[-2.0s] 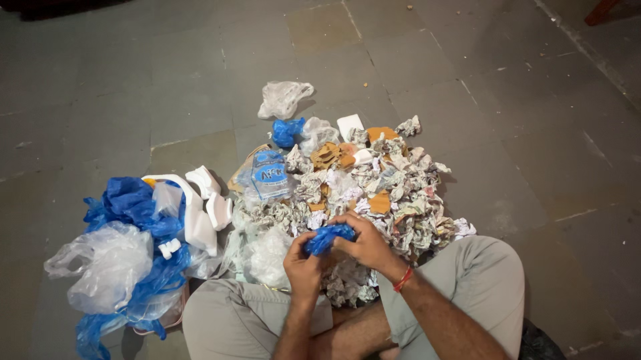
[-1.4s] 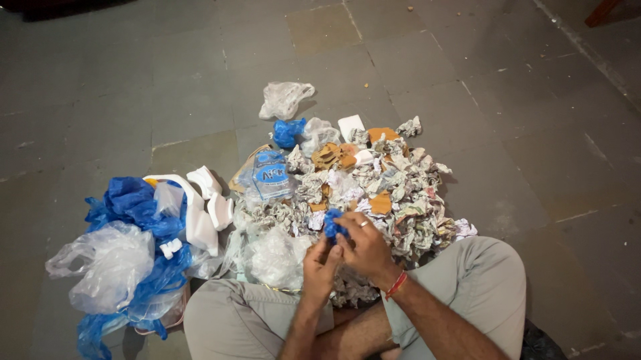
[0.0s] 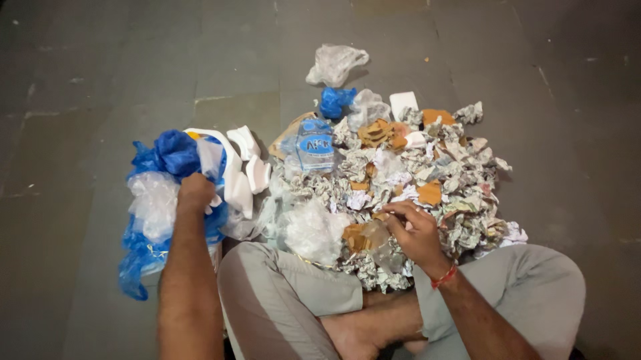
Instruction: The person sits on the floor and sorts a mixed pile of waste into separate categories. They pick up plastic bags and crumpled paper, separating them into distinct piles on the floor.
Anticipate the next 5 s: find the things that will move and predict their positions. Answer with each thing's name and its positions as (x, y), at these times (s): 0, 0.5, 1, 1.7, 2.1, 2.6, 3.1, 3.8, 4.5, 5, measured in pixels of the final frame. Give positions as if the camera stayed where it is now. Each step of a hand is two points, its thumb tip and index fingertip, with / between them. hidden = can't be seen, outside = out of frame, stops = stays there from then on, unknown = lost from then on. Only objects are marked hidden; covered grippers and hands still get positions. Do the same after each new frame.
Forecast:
crumpled clear plastic bag: (314, 231) (314, 231) (332, 230) (376, 237) (374, 228) (219, 274) (186, 264) (176, 276) outside outside
balled clear plastic bag: hidden hidden hidden (296, 229) (296, 229) (296, 229) (296, 229) (296, 229) (320, 207) (365, 225)
left hand: (208, 188)/(208, 190) (235, 175)/(226, 166) (322, 228)/(311, 221) (371, 238)/(367, 227) (367, 239)/(354, 216) (227, 277)/(215, 269) (202, 266)/(194, 268) (203, 273)/(182, 264) (316, 236)/(301, 213) (364, 233)/(371, 216)
right hand: (387, 217)/(384, 209) (375, 226)/(371, 214) (382, 223)/(379, 208) (382, 233)/(373, 223) (387, 230)/(382, 219) (357, 249)/(352, 228) (368, 235)/(363, 226) (347, 249)/(341, 240) (346, 225)/(338, 212) (373, 230)/(372, 212)

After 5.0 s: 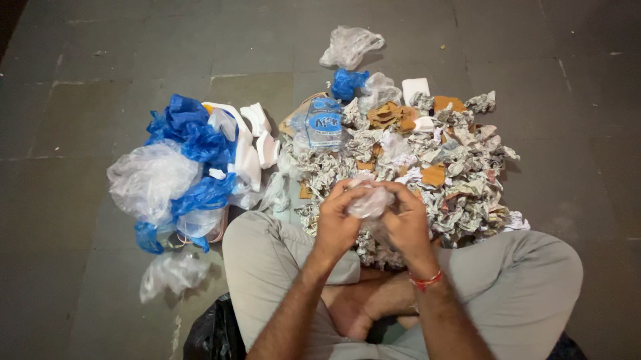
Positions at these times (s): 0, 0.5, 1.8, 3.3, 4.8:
balled clear plastic bag: (369, 200) (296, 210) hidden hidden hidden
translucent carrier bag with handles: (281, 190) (281, 190) (281, 185) (179, 151) (159, 162)
clear wrapper with blue label: (322, 125) (322, 125) (322, 125) (322, 125) (335, 114)
left hand: (366, 203)/(373, 186) (291, 221)/(281, 205) (289, 201)/(282, 187) (170, 142)/(151, 127) (324, 124)/(320, 116)
right hand: (375, 202)/(375, 184) (385, 204)/(389, 183) (388, 203)/(386, 194) (314, 255)/(311, 248) (367, 210)/(366, 199)

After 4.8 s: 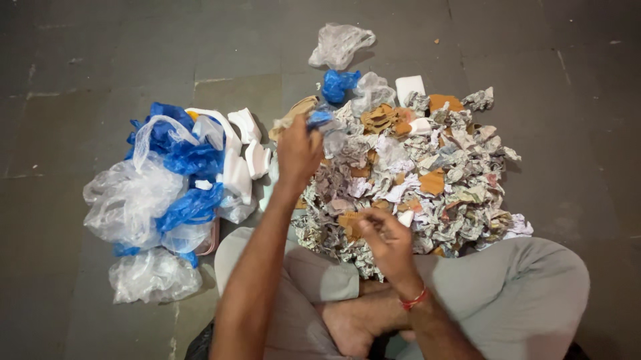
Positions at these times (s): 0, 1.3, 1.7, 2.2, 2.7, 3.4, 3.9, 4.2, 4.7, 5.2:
clear wrapper with blue label: (322, 122) (88, 294) (159, 270) (170, 302) (170, 302) (170, 302) (170, 302) (170, 302) (185, 275) (182, 284)
small clear plastic piece: (368, 230) (368, 230) (368, 230) (368, 230) (368, 230) (382, 217) (366, 218) (251, 246) hidden hidden
small clear plastic film: (377, 252) (377, 252) (377, 252) (377, 252) (377, 252) hidden hidden hidden (382, 241) (409, 207)
left hand: (312, 131)/(308, 123) (135, 291)/(112, 286) (191, 264)/(171, 256) (193, 255)/(188, 249) (328, 226)/(322, 217) (382, 251)/(357, 208) (359, 221)/(364, 206) (253, 240)/(253, 232) (191, 278)/(170, 270) (192, 269)/(150, 263)
right hand: (361, 222)/(359, 210) (335, 240)/(329, 229) (337, 240)/(331, 230) (375, 214)/(373, 206) (392, 208)/(387, 198) (408, 204)/(406, 198) (369, 225)/(370, 221) (382, 222)/(380, 214) (383, 258)/(379, 216) (412, 207)/(411, 207)

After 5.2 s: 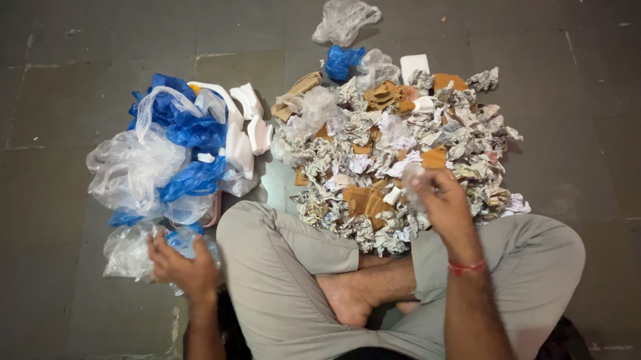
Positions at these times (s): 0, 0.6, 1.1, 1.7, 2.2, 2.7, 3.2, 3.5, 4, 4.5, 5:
small clear plastic film: (413, 182) (389, 200) (265, 218) hidden hidden hidden hidden hidden hidden hidden hidden
thin clear plastic bag: (394, 129) (394, 129) (394, 129) (394, 129) (394, 129) (394, 129) (414, 191) (411, 152) (407, 155) (365, 179) (148, 247)
left hand: (199, 237)/(158, 229) (382, 198)/(387, 187) (257, 208)/(257, 208) (183, 260)/(171, 254) (238, 224)/(229, 217) (373, 206)/(372, 201) (403, 187)/(394, 158) (381, 164)/(384, 147) (394, 172)/(401, 164) (358, 177)/(360, 165) (180, 238)/(131, 253)
right hand: (416, 181)/(415, 181) (385, 203)/(381, 193) (399, 192)/(396, 184) (401, 199)/(402, 183) (399, 182)/(400, 178) (387, 190)/(385, 186) (448, 157)/(447, 147) (469, 142)/(468, 137) (417, 188)/(433, 143) (380, 205)/(376, 189) (443, 172)/(443, 160)

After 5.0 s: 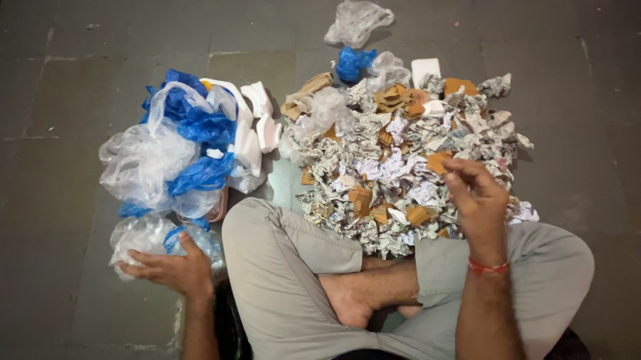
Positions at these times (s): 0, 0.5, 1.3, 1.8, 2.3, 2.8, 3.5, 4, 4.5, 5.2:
tiny clear plastic scrap: hidden hidden (387, 137) (400, 140) (349, 183) hidden hidden hidden hidden hidden
translucent white plastic bag: (329, 106) (329, 106) (329, 106) (329, 106) (329, 106) (329, 106) (329, 102) (389, 135) (403, 199) (376, 196)
left hand: (184, 235)/(135, 249) (181, 242)/(157, 240) (335, 216)/(336, 213) (336, 213)/(340, 211) (342, 188)/(343, 181) (171, 260)/(156, 259) (324, 120)/(324, 94) (355, 144)/(354, 133) (397, 194)/(397, 172) (368, 189)/(369, 173)
right hand: (449, 176)/(448, 163) (466, 169)/(468, 161) (381, 154)/(379, 151) (396, 152)/(400, 149) (377, 191)/(372, 178) (453, 171)/(447, 161) (477, 161)/(468, 157) (441, 173)/(473, 135) (393, 198)/(400, 186) (395, 193)/(395, 185)

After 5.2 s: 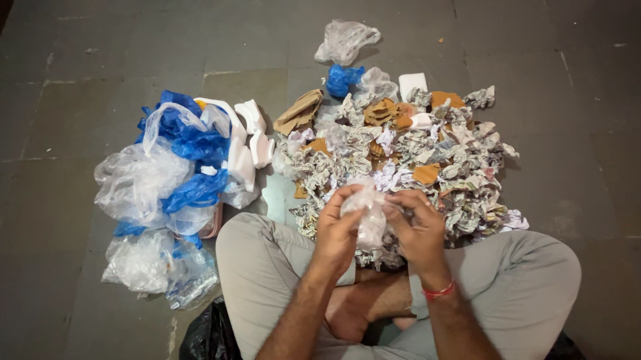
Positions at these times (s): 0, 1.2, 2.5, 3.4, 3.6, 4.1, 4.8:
translucent white plastic bag: (367, 212) (370, 210) (157, 136) (161, 142) stops
small translucent plastic bag: (285, 160) (285, 160) (285, 160) (297, 152) (309, 150) (396, 214) (359, 220)
left hand: (360, 205)/(361, 188) (374, 221)/(373, 200) (196, 143)/(161, 132) (295, 171)/(283, 140) (293, 173)/(293, 139) (382, 227)/(382, 200) (353, 208)/(355, 196)
right hand: (387, 209)/(387, 200) (383, 213)/(386, 196) (372, 215)/(369, 204) (379, 211)/(376, 199) (382, 210)/(380, 198) (389, 212)/(400, 201) (358, 231)/(357, 218)

